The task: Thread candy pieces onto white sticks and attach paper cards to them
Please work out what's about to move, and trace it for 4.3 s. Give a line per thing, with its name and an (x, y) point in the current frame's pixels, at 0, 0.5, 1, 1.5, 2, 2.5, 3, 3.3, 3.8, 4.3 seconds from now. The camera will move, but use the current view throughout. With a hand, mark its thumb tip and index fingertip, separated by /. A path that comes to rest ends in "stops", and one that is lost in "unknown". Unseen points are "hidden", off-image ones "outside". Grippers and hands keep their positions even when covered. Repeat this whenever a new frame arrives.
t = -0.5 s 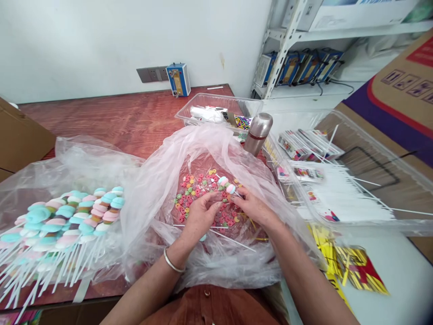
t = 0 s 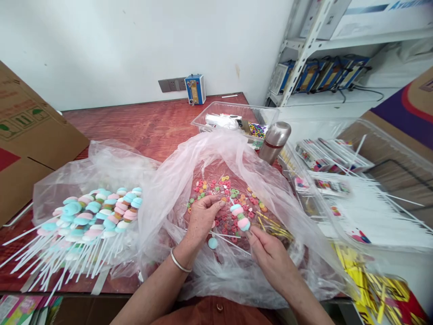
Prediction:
pastel marshmallow candy skewer: (240, 218) (240, 226) (239, 226) (241, 223) (254, 219) (258, 226) (257, 224) (245, 222) (245, 229) (238, 239)
left hand: (226, 201)/(224, 198) (228, 206)/(229, 199) (229, 209)/(232, 205) (232, 214)/(238, 209) (227, 228)/(229, 229) (232, 219)/(236, 219) (219, 206)/(221, 202) (225, 224)/(227, 224) (225, 223)/(227, 221) (226, 215)/(224, 212)
right hand: (246, 229)/(250, 245) (247, 240)/(250, 256) (243, 238)/(238, 251) (246, 232)/(249, 248) (261, 232)/(254, 237) (265, 242)/(262, 256) (258, 239)/(256, 252) (248, 237)/(239, 241) (250, 246)/(249, 263) (246, 258)/(253, 276)

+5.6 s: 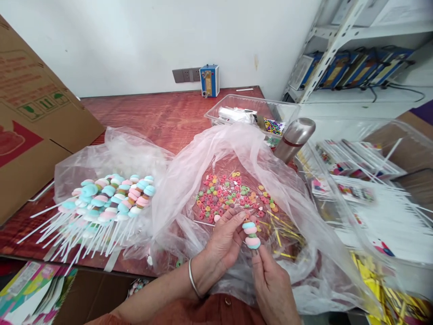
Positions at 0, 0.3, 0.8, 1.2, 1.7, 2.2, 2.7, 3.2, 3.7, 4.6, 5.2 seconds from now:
pastel marshmallow candy skewer: (251, 236) (252, 237) (230, 223) (214, 232) (245, 215) (240, 217) (245, 212) (231, 238) (231, 236) (225, 229) (224, 228)
blue marshmallow piece: (221, 237) (221, 237) (221, 237) (224, 234) (228, 230) (226, 230) (225, 228) (220, 211) stops
pink marshmallow piece: (217, 218) (217, 218) (205, 213) (196, 209) (219, 239) (222, 233) (224, 224) (220, 215) (222, 216) hidden hidden
left hand: (247, 213)/(242, 210) (252, 217)/(249, 216) (218, 219)/(221, 221) (198, 211)/(199, 210) (220, 237)/(219, 229) (224, 234)/(225, 223) (228, 225)/(224, 219) (225, 216)/(220, 207) (227, 218)/(222, 209) (223, 201)/(225, 211) (216, 204)/(223, 213)
right hand: (253, 252)/(244, 245) (252, 252)/(243, 243) (232, 240)/(232, 245) (224, 245)/(219, 241) (232, 229)/(231, 231) (226, 235)/(225, 225) (234, 230)/(232, 228) (232, 252)/(222, 262) (233, 249)/(221, 254) (229, 246)/(223, 251) (234, 259)/(227, 257)

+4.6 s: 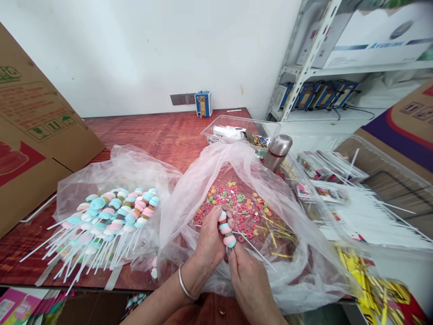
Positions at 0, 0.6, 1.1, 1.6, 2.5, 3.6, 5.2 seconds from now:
large translucent plastic bag of ring candies: (231, 212) (231, 212) (231, 212) (231, 212) (231, 212) (230, 222) (209, 211)
white stick: (257, 252) (257, 252) (257, 252) (237, 235) (268, 216) hidden hidden
left hand: (224, 205)/(226, 215) (218, 208)/(224, 216) (221, 217)/(228, 223) unknown
right hand: (231, 249)/(226, 256) (237, 257)/(230, 258) (233, 261)/(228, 258) (248, 241)/(246, 245) (273, 228)/(261, 218) (281, 224)/(278, 225) (217, 201)/(210, 201)

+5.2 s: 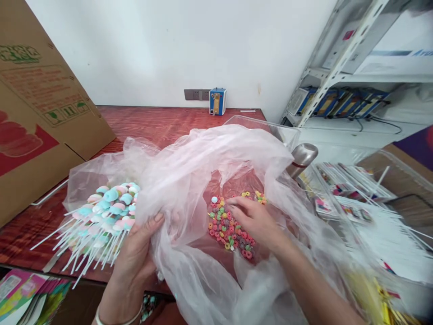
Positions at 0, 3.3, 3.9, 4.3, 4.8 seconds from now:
large translucent plastic bag of ring candies: (227, 221) (256, 212) (252, 227) (257, 225) (257, 225)
small clear bag of candies: hidden hidden (143, 277) (213, 213) (223, 217)
left hand: (166, 216)/(167, 210) (187, 268)/(192, 251) (139, 244)/(146, 244) (196, 182)/(196, 185) (222, 206)/(220, 208)
right hand: (232, 208)/(223, 207) (266, 216)/(261, 207) (194, 274)/(191, 273) (223, 259)/(219, 249) (235, 233)/(221, 219)

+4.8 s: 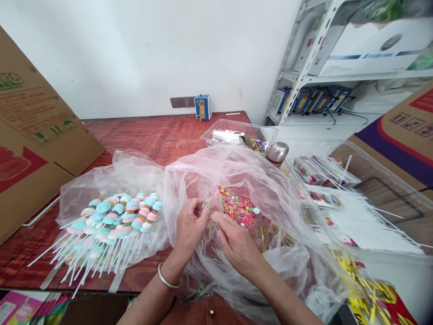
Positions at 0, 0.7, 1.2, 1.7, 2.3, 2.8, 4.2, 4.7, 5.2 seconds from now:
small clear bag of candies: (208, 215) (211, 217) (204, 217) (205, 218) (221, 207) (212, 224) (197, 212) (206, 218) (211, 211)
left hand: (207, 205)/(207, 207) (216, 224)/(215, 225) (204, 227)/(200, 239) (196, 215)/(197, 213) (213, 203)/(215, 212) (207, 202)/(209, 206) (190, 195)/(190, 197) (188, 198)/(189, 198) unknown
right hand: (220, 228)/(207, 218) (226, 229)/(220, 230) (218, 214)/(216, 201) (229, 208)/(227, 209) (229, 183)/(230, 188) (212, 218)/(206, 218) (209, 222)/(203, 220) (233, 210)/(225, 206) (255, 207)/(251, 211)

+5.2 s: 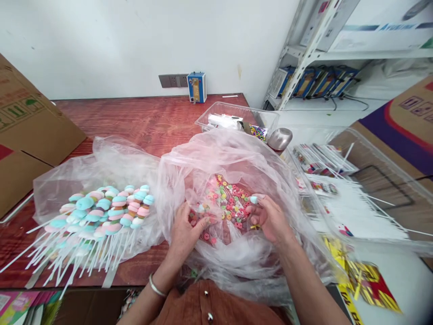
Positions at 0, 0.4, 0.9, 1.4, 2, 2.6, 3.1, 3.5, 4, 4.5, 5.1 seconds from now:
large translucent plastic bag of ring candies: (230, 209) (230, 209) (239, 210) (239, 212) (236, 204) (236, 205) (236, 205) (238, 205) (236, 202) (234, 199) (235, 198)
small clear bag of candies: (208, 205) (212, 199) (214, 198) (214, 197) (217, 202) (213, 198) (211, 201) (205, 193) (210, 187) (206, 185) (206, 185)
blue marshmallow piece: (254, 199) (238, 224) hidden hidden hidden hidden (241, 191) hidden hidden hidden (227, 204)
right hand: (254, 198)/(249, 202) (240, 228)/(237, 231) (239, 257)/(229, 255) (230, 249)/(226, 250) (235, 228)/(230, 224) (230, 203)/(228, 200) (232, 176)/(238, 183) (225, 207)/(224, 202) (227, 205)/(224, 195) (219, 209)/(216, 208) (239, 185)/(227, 188)

